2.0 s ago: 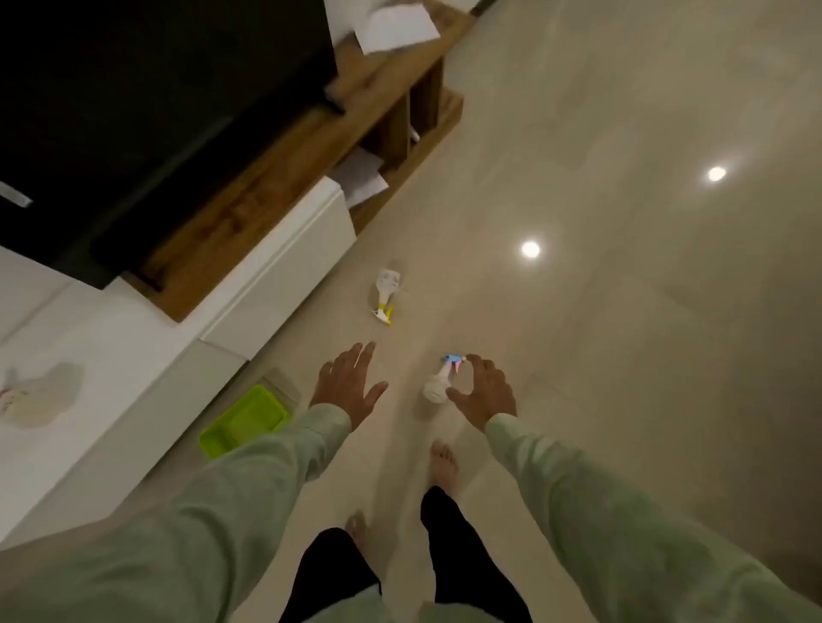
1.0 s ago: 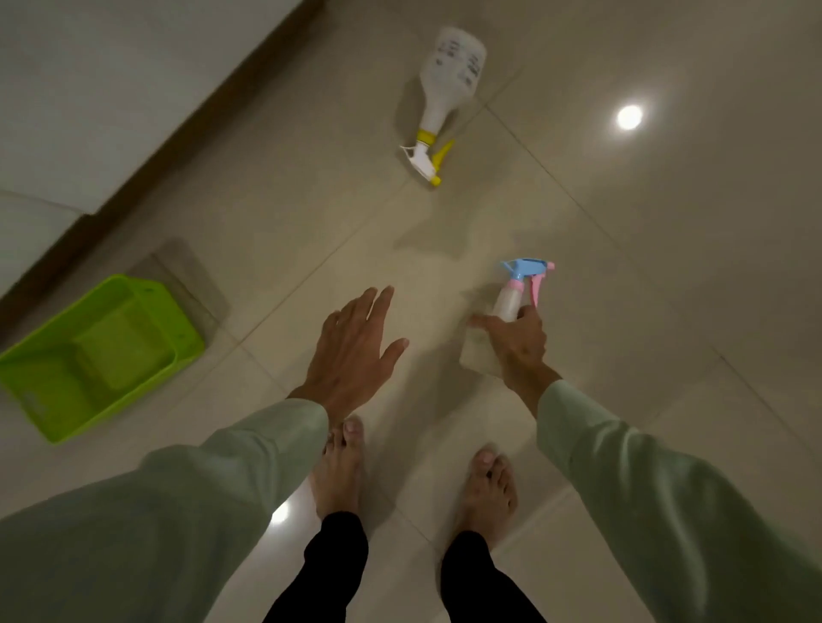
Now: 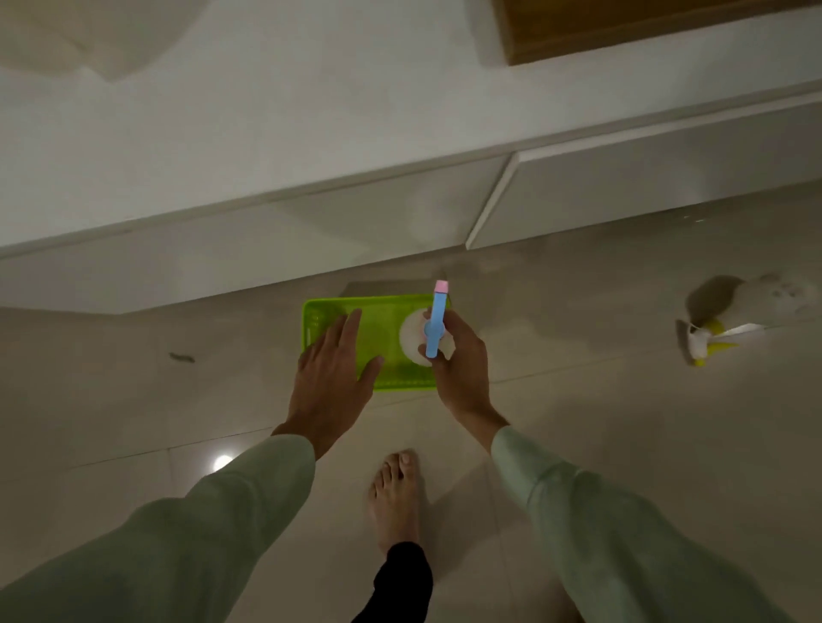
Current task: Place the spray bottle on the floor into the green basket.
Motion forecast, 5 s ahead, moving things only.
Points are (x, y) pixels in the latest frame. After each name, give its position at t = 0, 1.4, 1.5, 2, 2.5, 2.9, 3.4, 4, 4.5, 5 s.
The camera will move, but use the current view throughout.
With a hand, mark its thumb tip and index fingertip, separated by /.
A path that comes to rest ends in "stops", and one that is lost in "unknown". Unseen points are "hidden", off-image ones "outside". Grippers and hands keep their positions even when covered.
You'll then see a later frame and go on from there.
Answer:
spray bottle with yellow and white head: (760, 307) (760, 307) (760, 307) (746, 315) (738, 324) (544, 323) (315, 368) (331, 327) (322, 331) (327, 333)
left hand: (379, 357)/(353, 312) (680, 330)/(672, 270) (705, 330)/(700, 276) (694, 310)/(688, 269) (655, 334)/(640, 282) (484, 347)/(432, 300) (215, 374)/(190, 331) (259, 345)/(249, 310) (253, 343)/(246, 310) (241, 355)/(237, 317)
right hand: (428, 348)/(425, 319) (793, 380)/(813, 334) (816, 384)/outside (773, 333)/(741, 292) (726, 366)/(741, 322) (517, 372)/(543, 319) (296, 357)/(312, 337) (311, 322)/(333, 312) (307, 339)/(321, 326) (301, 371)/(351, 332)

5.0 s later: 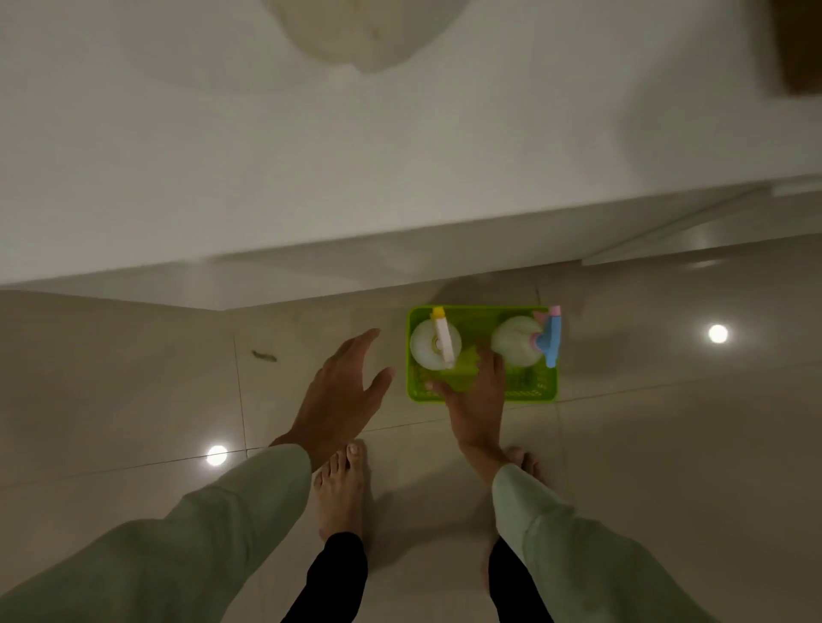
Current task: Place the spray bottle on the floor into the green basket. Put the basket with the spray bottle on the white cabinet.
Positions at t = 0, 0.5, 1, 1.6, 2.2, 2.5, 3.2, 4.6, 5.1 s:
spray bottle with red collar: (327, 26) (327, 26) outside (439, 220) (528, 399) (498, 373) (487, 372) (488, 372) (495, 372)
left hand: (391, 367)/(378, 325) (330, 260)/(300, 157) outside (306, 158)/(298, 91) (562, 419)/(557, 383) (500, 403)/(516, 364) (470, 403)/(477, 366) (458, 336)/(444, 334) (461, 328)/(444, 326)
right hand: (425, 382)/(472, 344) (475, 202)/(521, 136) outside (339, 260)/(447, 143) (508, 413)/(520, 387) (495, 386)/(504, 355) (492, 398)/(494, 353) (485, 382)/(494, 368) (547, 345)/(576, 335)

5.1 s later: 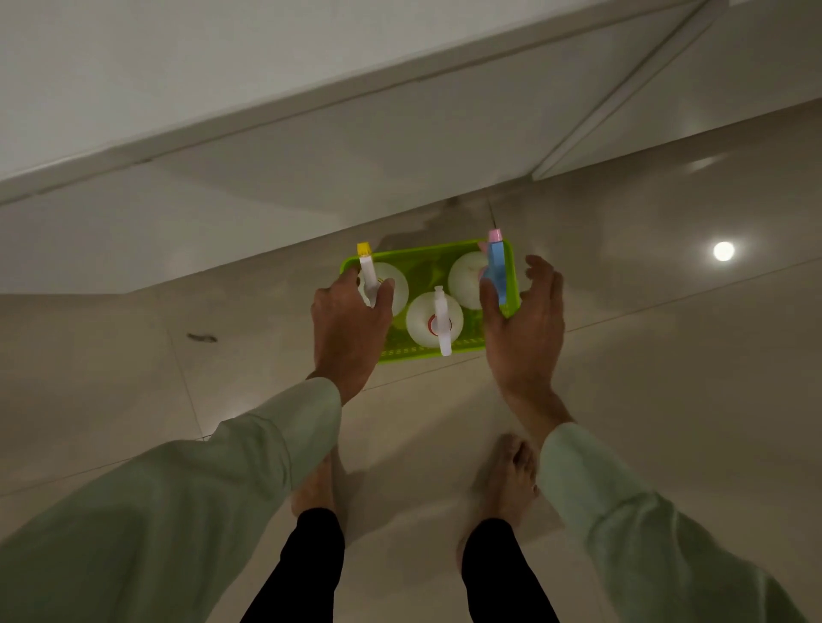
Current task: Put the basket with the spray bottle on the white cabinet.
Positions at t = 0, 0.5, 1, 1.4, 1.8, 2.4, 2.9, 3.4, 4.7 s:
spray bottle with blue and pink head: (478, 277) (478, 277) (475, 273) (477, 274) (476, 273) (488, 278) (543, 275) outside outside
spray bottle with yellow and white head: (381, 286) (385, 290) (383, 287) (381, 289) (379, 290) (384, 295) (340, 309) outside outside
spray bottle with red collar: (435, 320) (435, 320) (435, 320) (435, 320) (435, 320) (444, 327) (454, 382) hidden outside
green plastic basket: (430, 299) (430, 299) (430, 299) (430, 299) (430, 299) (440, 306) (447, 335) outside outside
left hand: (384, 273)/(370, 274) (386, 280)/(382, 297) (387, 279)/(379, 292) (395, 292)/(378, 287) (365, 330)/(324, 296) (359, 338)/(355, 313) (281, 407)/(288, 347) outside outside
right hand: (487, 278)/(523, 262) (485, 270)/(492, 276) (476, 267)/(489, 262) (465, 289)/(497, 264) (513, 321)/(538, 297) (528, 329)/(506, 306) (607, 367)/(578, 328) (530, 186)/(402, 29) outside

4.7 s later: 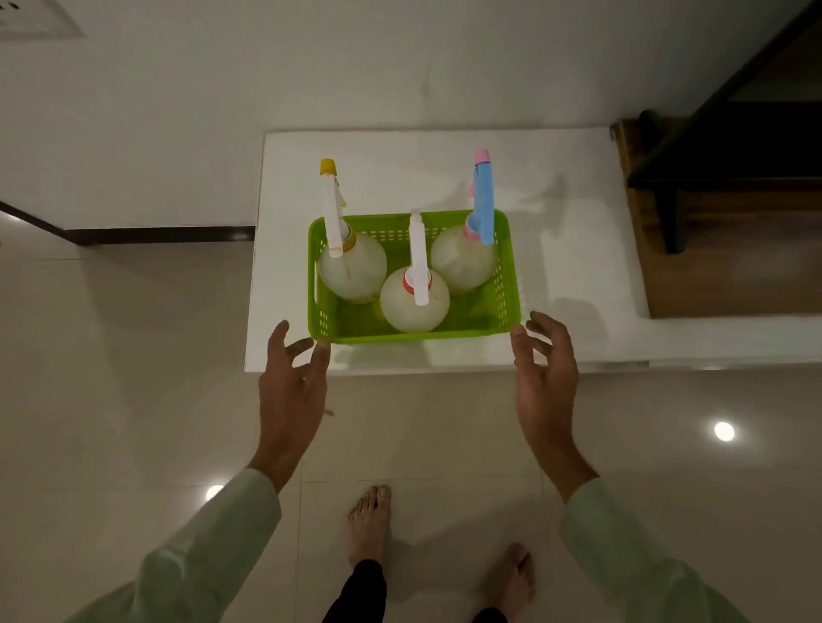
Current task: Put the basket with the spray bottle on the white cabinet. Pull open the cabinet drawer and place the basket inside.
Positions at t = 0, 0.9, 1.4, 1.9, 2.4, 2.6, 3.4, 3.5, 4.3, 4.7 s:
spray bottle with blue and pink head: (467, 247) (467, 247) (467, 247) (467, 247) (467, 247) (467, 247) (467, 247) (467, 247) (470, 252) (504, 348)
spray bottle with yellow and white head: (349, 257) (349, 257) (349, 257) (349, 257) (349, 257) (349, 257) (349, 257) (349, 257) (350, 265) (377, 363)
spray bottle with red collar: (415, 294) (415, 294) (415, 294) (415, 294) (415, 294) (415, 294) (415, 294) (415, 294) (417, 299) (448, 407)
green plastic basket: (414, 277) (414, 277) (414, 277) (414, 277) (414, 277) (414, 277) (414, 277) (414, 277) (413, 284) (443, 380)
white cabinet drawer: (443, 372) (443, 372) (437, 382) (457, 431) (458, 465) (457, 487) (452, 496) stops
left hand: (325, 340)/(287, 317) (376, 377)/(391, 377) (375, 394)/(401, 390) (431, 441)/(433, 409) (429, 492)/(435, 465) (430, 529)/(435, 509) (417, 456)/(408, 426) (403, 405)/(394, 380) (312, 325)/(315, 285) (340, 435)/(334, 378)
right hand: (518, 330)/(529, 318) (479, 370)/(458, 367) (479, 389)/(460, 387) (471, 434)/(467, 401) (491, 490)/(473, 463) (495, 529)/(477, 507) (504, 447)/(505, 415) (510, 396)/(514, 368) (513, 309)/(502, 279) (553, 400)/(538, 385)

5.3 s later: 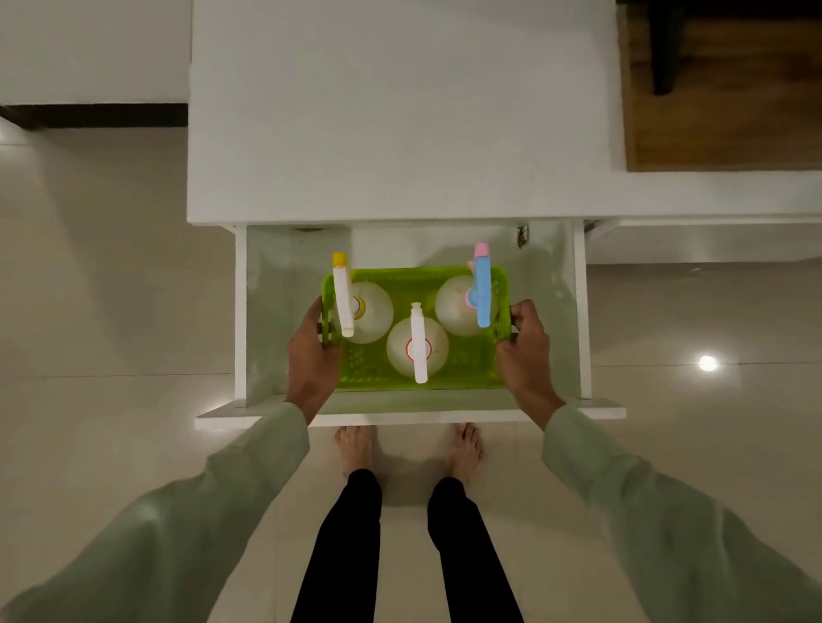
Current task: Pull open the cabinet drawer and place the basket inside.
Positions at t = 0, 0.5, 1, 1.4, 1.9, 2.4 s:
spray bottle with blue and pink head: (467, 302) (452, 317) stops
spray bottle with yellow and white head: (361, 310) (371, 323) stops
white cabinet drawer: (411, 360) (411, 360) (411, 360) (411, 360) (410, 358) (408, 310)
left hand: (329, 345)/(324, 296) (346, 351)/(341, 306) (351, 351)/(338, 314) (331, 389)/(337, 375) (355, 391)/(368, 394) (335, 316)/(365, 314)
right hand: (510, 349)/(504, 325) (485, 342)/(486, 335) (475, 344)/(479, 335) (519, 386)/(523, 382) (510, 381)/(476, 379) (505, 305)/(470, 305)

